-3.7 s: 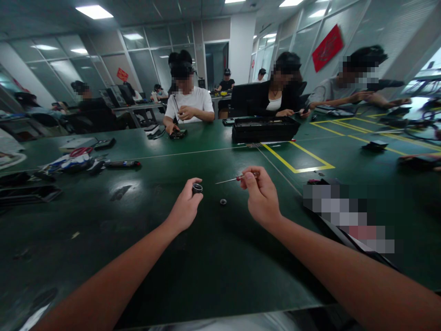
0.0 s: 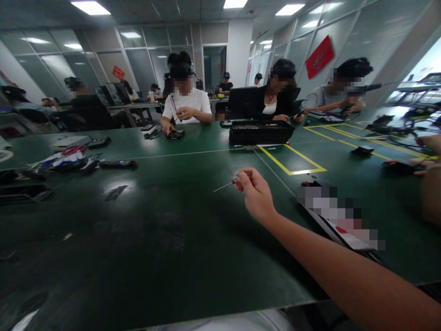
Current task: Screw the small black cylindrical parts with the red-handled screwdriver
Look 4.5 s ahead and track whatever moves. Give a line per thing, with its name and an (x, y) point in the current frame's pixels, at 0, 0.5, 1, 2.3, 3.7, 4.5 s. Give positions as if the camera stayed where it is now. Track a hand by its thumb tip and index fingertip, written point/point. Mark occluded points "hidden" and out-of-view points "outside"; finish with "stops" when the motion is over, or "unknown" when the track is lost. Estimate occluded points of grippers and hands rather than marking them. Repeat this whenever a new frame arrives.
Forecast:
black cylindrical part with silver rim: hidden hidden (100, 192) (206, 199) stops
right hand: (240, 173)/(237, 178) (241, 173)/(237, 177) (239, 173)/(235, 176) (228, 184)/(231, 191) (241, 171)/(237, 177) (237, 175)/(233, 179)

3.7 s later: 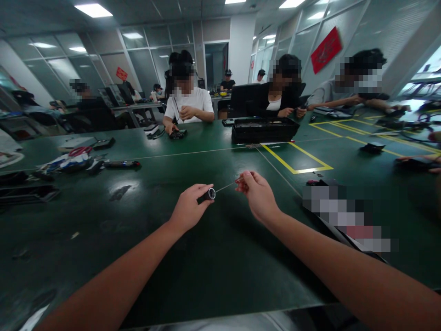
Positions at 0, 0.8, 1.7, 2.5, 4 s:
black cylindrical part with silver rim: (207, 195) (207, 195) (206, 195) (205, 195) (200, 187)
left hand: (211, 199)/(214, 184) (210, 200)/(212, 185) (211, 200)/(212, 184) (209, 200)/(211, 185) (204, 190)/(205, 176)
right hand: (243, 170)/(239, 176) (239, 174)/(235, 178) (236, 172)/(242, 193) (231, 181)/(229, 181) (247, 168)/(243, 174)

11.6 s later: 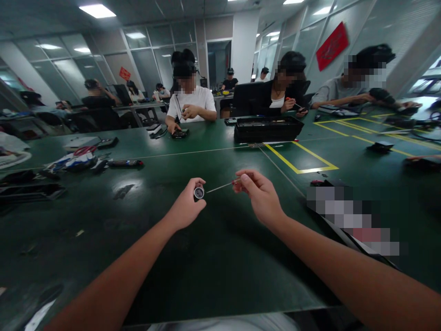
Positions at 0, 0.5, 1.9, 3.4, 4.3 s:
red-handled screwdriver: (233, 183) (230, 186) (239, 179) (239, 181) (232, 195)
black cylindrical part with silver rim: (198, 193) (201, 195) (174, 189) (200, 199) (207, 204)
left hand: (201, 200)/(205, 184) (205, 200)/(207, 191) (178, 183)/(179, 177) (204, 200)/(211, 192) (212, 212)/(217, 194)
right hand: (241, 175)/(236, 175) (235, 180)/(232, 180) (250, 173)/(244, 173) (249, 176)/(244, 174) (235, 192)/(233, 191)

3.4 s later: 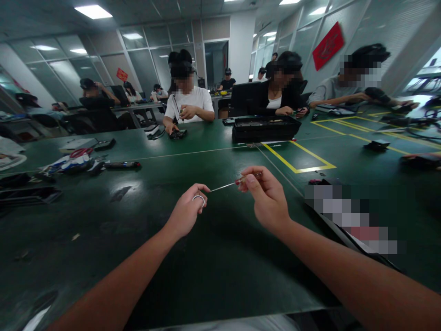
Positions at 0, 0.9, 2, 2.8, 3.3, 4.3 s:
red-handled screwdriver: (237, 182) (230, 196) (226, 196) (231, 197) (230, 196) (225, 193)
black cylindrical part with silver rim: (198, 200) (205, 206) (202, 201) (207, 204) (207, 204) (204, 200)
left hand: (202, 201)/(209, 194) (211, 214)/(215, 195) (204, 203)/(214, 198) (213, 208)/(214, 201) (218, 208)/(218, 200) (213, 203)/(212, 199)
right hand: (246, 176)/(241, 175) (233, 193)/(230, 192) (230, 194)/(226, 191) (233, 190)/(229, 194) (234, 189)/(228, 184) (226, 188)/(232, 195)

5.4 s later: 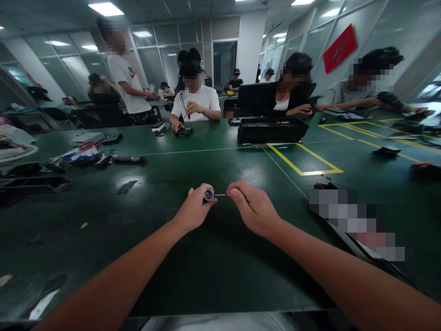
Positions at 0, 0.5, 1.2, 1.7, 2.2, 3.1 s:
red-handled screwdriver: (229, 195) (238, 186) (228, 191) (232, 188) (232, 189) (251, 172)
right hand: (231, 193)/(228, 195) (244, 174)/(239, 181) (231, 188)/(228, 186) (237, 184)/(234, 184) (236, 186)/(233, 185) (259, 171)/(256, 169)

